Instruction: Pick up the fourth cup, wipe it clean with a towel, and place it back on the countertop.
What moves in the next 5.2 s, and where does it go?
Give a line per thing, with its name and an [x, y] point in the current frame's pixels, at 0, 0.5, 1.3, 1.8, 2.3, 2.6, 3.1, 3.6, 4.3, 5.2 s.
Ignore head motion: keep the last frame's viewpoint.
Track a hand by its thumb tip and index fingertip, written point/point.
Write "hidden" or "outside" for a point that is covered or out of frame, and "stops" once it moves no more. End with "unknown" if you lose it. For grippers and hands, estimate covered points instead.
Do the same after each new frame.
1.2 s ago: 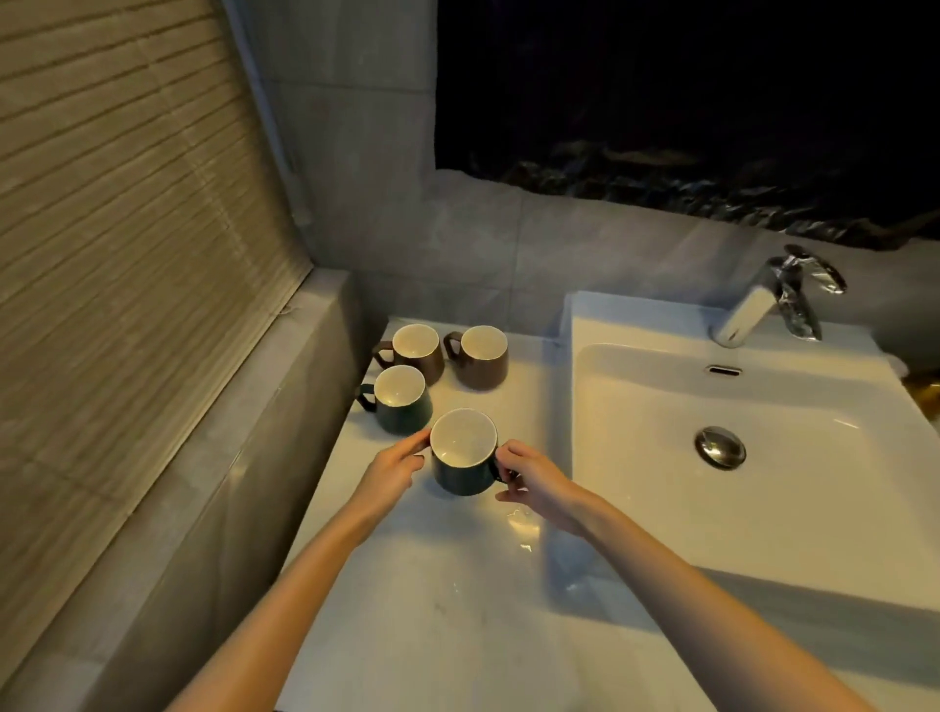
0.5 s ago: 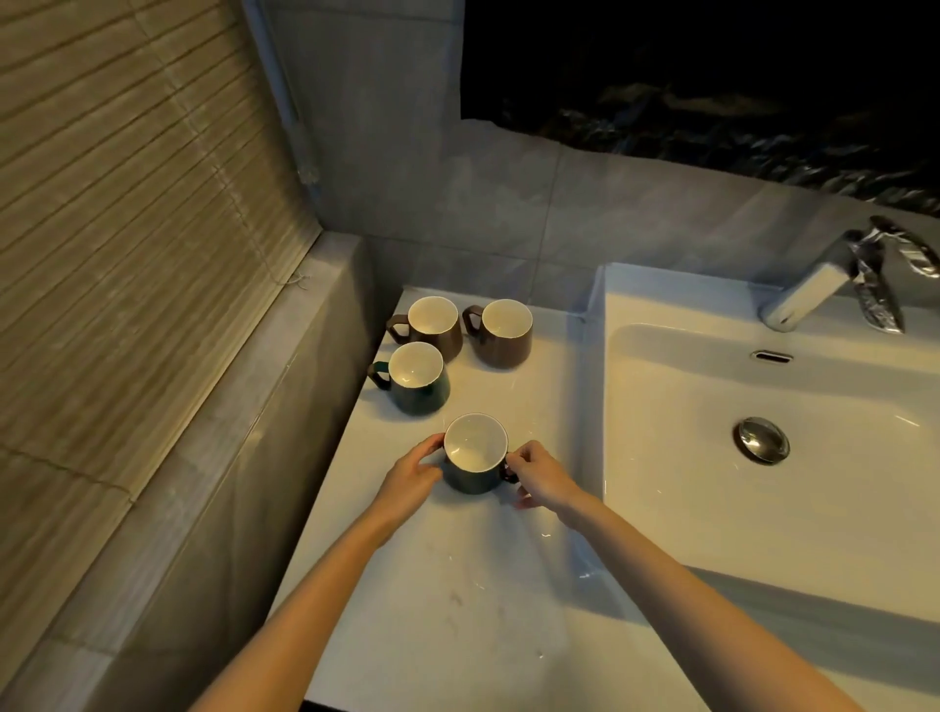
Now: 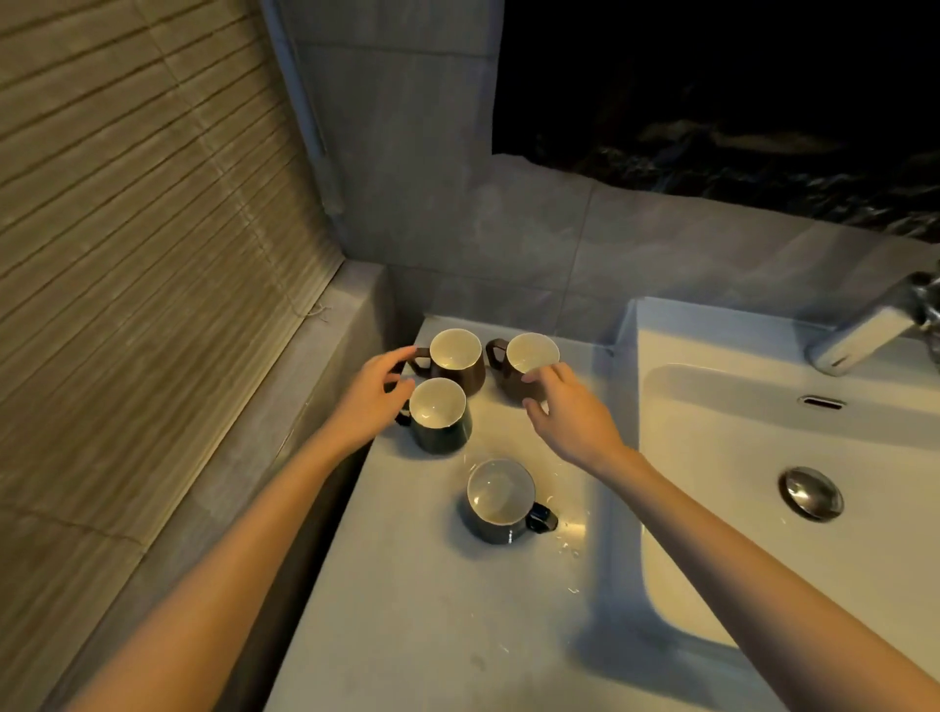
dark green mug: [501, 501] [501, 501] [501, 501] [501, 501] [501, 501] [501, 501] [501, 501] [501, 501] [494, 492] [531, 448]
dark green mug: [439, 414] [439, 414] [439, 414] [439, 414] [439, 414] [439, 414] [439, 414] [439, 414] [438, 424] [458, 427]
brown mug: [458, 360] [457, 360] [486, 351] [492, 358] [484, 344] [486, 334] [490, 331] [483, 327] stops
brown mug: [530, 364] [519, 367] [552, 374] [553, 375] [548, 367] [554, 354] [556, 344] stops
left hand: [410, 378]/[412, 341] [423, 368]/[429, 344] [485, 376]/[463, 381] [468, 372]/[520, 340] [481, 362]/[492, 300] [484, 349]/[486, 296] [490, 342]/[485, 292] [465, 357]/[471, 320] [422, 445]/[428, 375] [446, 447]/[478, 385]
right hand: [523, 395]/[522, 372] [501, 372]/[519, 330] [568, 383]/[550, 366] [531, 375]/[580, 353] [530, 376]/[565, 328] [540, 366]/[566, 316] [546, 353]/[571, 309] [529, 356]/[535, 333] [483, 518]/[503, 444] [524, 463]/[549, 401]

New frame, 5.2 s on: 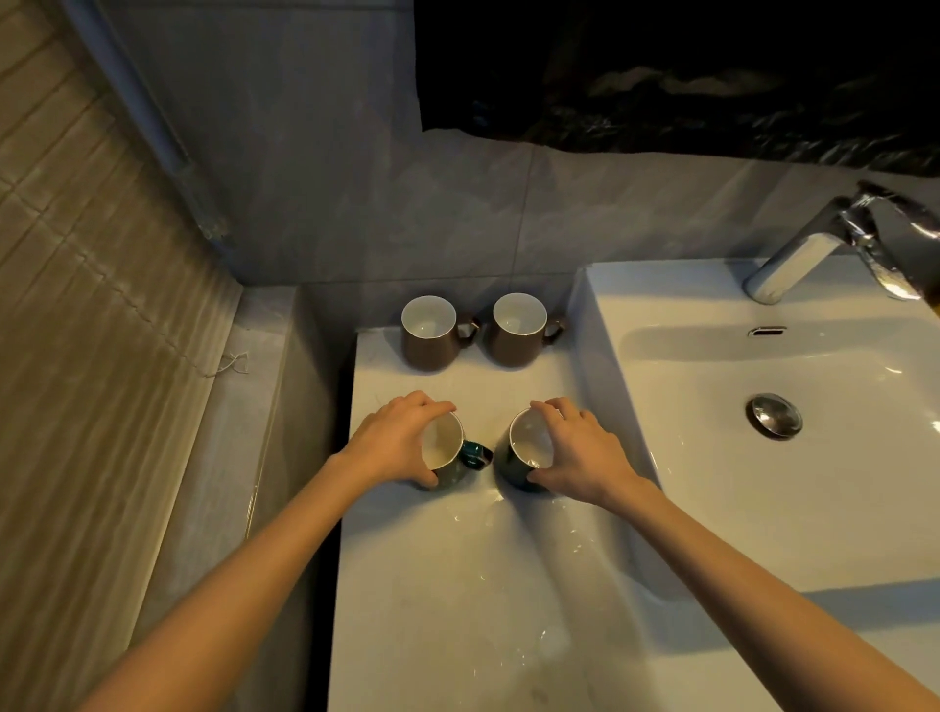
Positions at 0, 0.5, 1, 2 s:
dark green mug: [526, 451] [514, 389] [515, 384] [528, 383]
dark green mug: [441, 451] [437, 395] [441, 387] [447, 386]
left hand: [438, 480]/[452, 400] [450, 418]/[428, 353] [452, 409]/[433, 340] [459, 407]/[433, 341]
right hand: [527, 472]/[532, 398] [520, 409]/[514, 339] [524, 404]/[512, 337] [570, 386]/[570, 358]

